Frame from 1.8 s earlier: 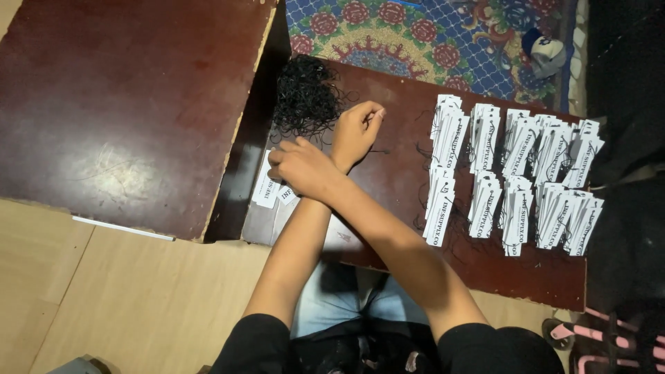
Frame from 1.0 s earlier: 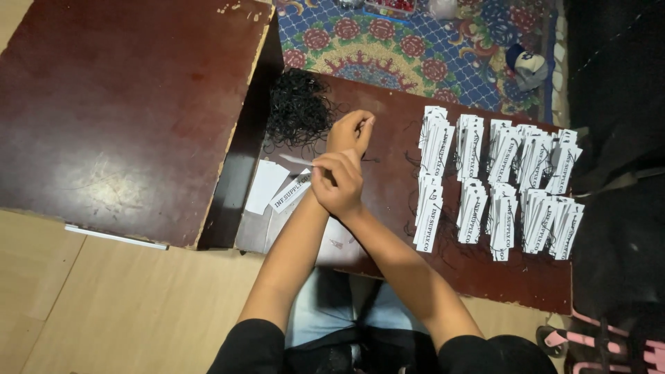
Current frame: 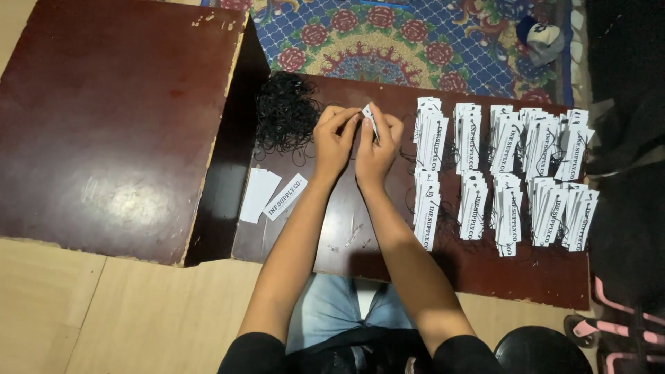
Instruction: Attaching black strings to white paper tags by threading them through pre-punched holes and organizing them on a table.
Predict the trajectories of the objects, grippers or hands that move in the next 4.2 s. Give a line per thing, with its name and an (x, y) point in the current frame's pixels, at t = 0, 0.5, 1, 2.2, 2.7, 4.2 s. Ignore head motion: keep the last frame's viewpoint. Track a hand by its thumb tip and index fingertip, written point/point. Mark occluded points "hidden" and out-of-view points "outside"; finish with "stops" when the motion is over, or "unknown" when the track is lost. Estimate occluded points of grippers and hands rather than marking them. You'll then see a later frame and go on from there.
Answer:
white printed paper tag: (371, 121) (368, 123) (367, 127) (360, 129) (355, 138) (351, 127)
left hand: (357, 118)/(360, 111) (356, 120)/(361, 112) (356, 119)/(363, 115) (352, 111)/(359, 117) (352, 113)/(358, 123) (345, 102)/(350, 106)
right hand: (366, 122)/(370, 105) (360, 123)/(368, 106) (360, 123)/(365, 107) (354, 124)/(358, 106) (358, 124)/(360, 113) (360, 130)/(361, 133)

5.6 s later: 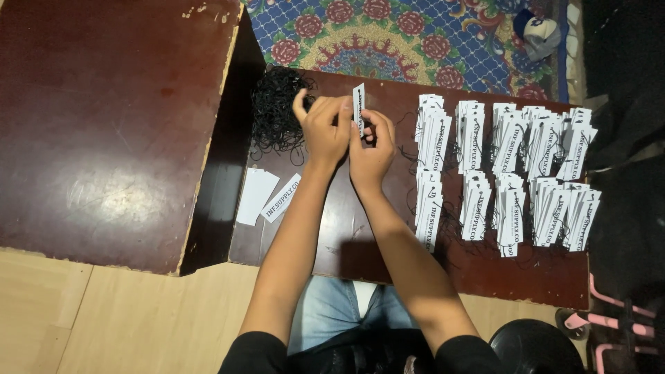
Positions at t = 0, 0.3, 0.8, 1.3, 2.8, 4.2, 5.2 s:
white printed paper tag: (359, 109) (362, 110) (361, 108) (485, 188) hidden hidden hidden
thin black string: hidden hidden hidden hidden hidden (358, 106) (377, 113)
left hand: (347, 97)/(355, 104) (358, 101)/(363, 107) (341, 99)/(361, 109) (357, 101)/(369, 117) (292, 90)/(318, 98) (329, 86)/(333, 78) (372, 110)/(378, 100)
right hand: (352, 123)/(362, 113) (354, 124)/(360, 114) (353, 122)/(359, 124) (445, 197)/(465, 204) (341, 130)/(331, 100) (393, 105)/(391, 96) (399, 101)/(378, 89)

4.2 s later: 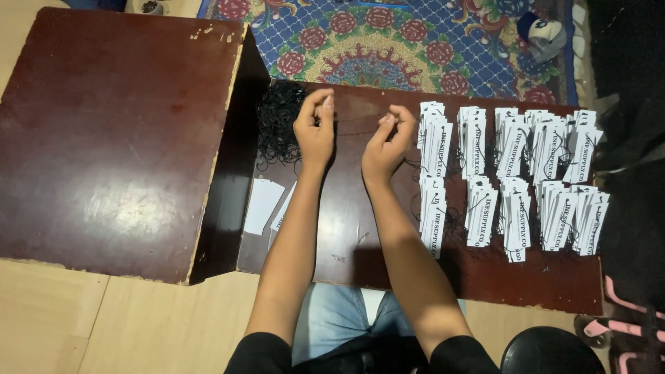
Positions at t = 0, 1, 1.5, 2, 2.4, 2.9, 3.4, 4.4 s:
thin black string: (359, 119) (378, 124) (372, 125) (373, 125) (372, 125) (375, 129) stops
left hand: (329, 101)/(333, 93) (372, 122)/(377, 112) (367, 117)/(372, 112) (369, 117)/(370, 115) (367, 117)/(371, 115) (367, 132)/(369, 128) stops
right hand: (392, 116)/(390, 108) (399, 112)/(379, 101) (397, 111)/(373, 104) (395, 110)/(372, 105) (390, 110)/(370, 107) (313, 147)/(310, 143) (270, 209)/(288, 206) (282, 196)/(286, 195)

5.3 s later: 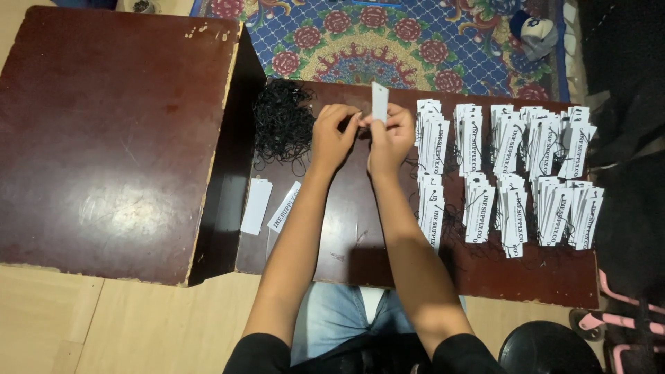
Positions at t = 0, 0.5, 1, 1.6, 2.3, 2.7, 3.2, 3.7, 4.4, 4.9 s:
white printed paper tag: (379, 105) (380, 108) (374, 109) (363, 116) (364, 115) (363, 115) (363, 115) (364, 111) (353, 116) (325, 100)
thin black string: (364, 127) (362, 113) (360, 114) hidden hidden hidden hidden hidden hidden (354, 110)
left hand: (357, 114)/(361, 114) (357, 111)/(358, 108) (356, 109)/(356, 107) (351, 110)/(355, 104) (351, 112)/(357, 103) (352, 110)/(352, 104) (351, 111)/(356, 105) (353, 110)/(360, 109) (345, 105)/(349, 105) (300, 98)/(306, 94)
right hand: (373, 121)/(387, 128) (371, 107)/(377, 91) (367, 108)/(371, 90) (354, 114)/(359, 96) (355, 115)/(359, 96) (354, 113)/(357, 96) (353, 114)/(357, 99) (356, 114)/(355, 106) (356, 117)/(355, 114) (374, 120)/(372, 118)

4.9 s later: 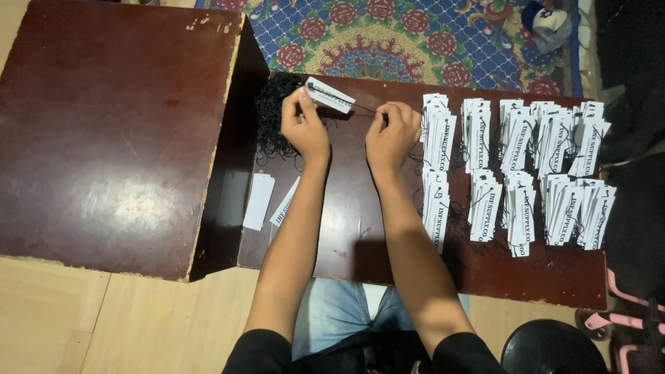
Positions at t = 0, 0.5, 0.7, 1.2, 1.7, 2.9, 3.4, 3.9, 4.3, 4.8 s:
white printed paper tag: (329, 96) (332, 98) (347, 104) (350, 104) (347, 106) (349, 110) (350, 107) (347, 103) (353, 103) (340, 103)
left hand: (304, 93)/(309, 90) (309, 94)/(316, 90) (331, 96)/(338, 95) (336, 97)/(342, 96) (332, 95)/(339, 95) (336, 96)/(341, 96) (350, 100)/(352, 98) (344, 99)/(344, 98) (355, 100)/(357, 103) (336, 95)/(339, 95)
right hand: (378, 116)/(377, 114) (380, 115)/(372, 105) (357, 116)/(355, 112) (343, 114)/(342, 106) (340, 117)/(344, 106) (342, 116)/(343, 110) (348, 115)/(349, 120) (344, 115)/(349, 117) (351, 109)/(354, 118) (357, 114)/(360, 118)

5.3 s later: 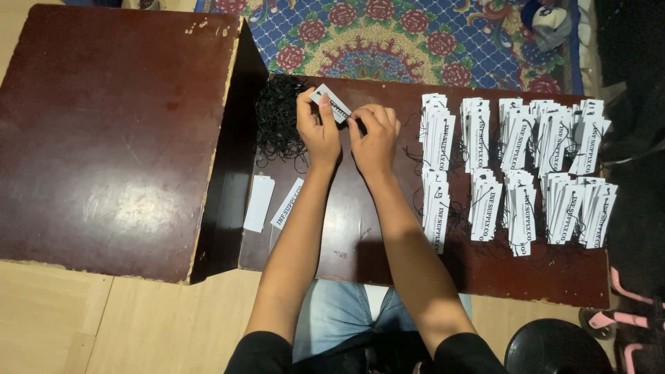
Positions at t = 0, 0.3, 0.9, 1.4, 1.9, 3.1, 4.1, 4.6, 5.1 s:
white printed paper tag: (331, 104) (332, 103) (335, 105) (335, 104) (390, 107) (596, 218) hidden hidden hidden
left hand: (326, 97)/(328, 96) (326, 96)/(327, 93) (336, 95)/(329, 91) (334, 95)/(328, 92) (332, 102)/(338, 97) (378, 121)/(378, 117) (268, 103)/(281, 100) (274, 101)/(289, 99) (287, 96)/(302, 100)
right hand: (349, 122)/(351, 122) (350, 122)/(353, 122) (356, 112)/(358, 110) (340, 121)/(341, 108) (376, 131)/(388, 122) (576, 221)/(588, 229) (323, 133)/(314, 128) (324, 131)/(322, 125) (334, 123)/(338, 119)

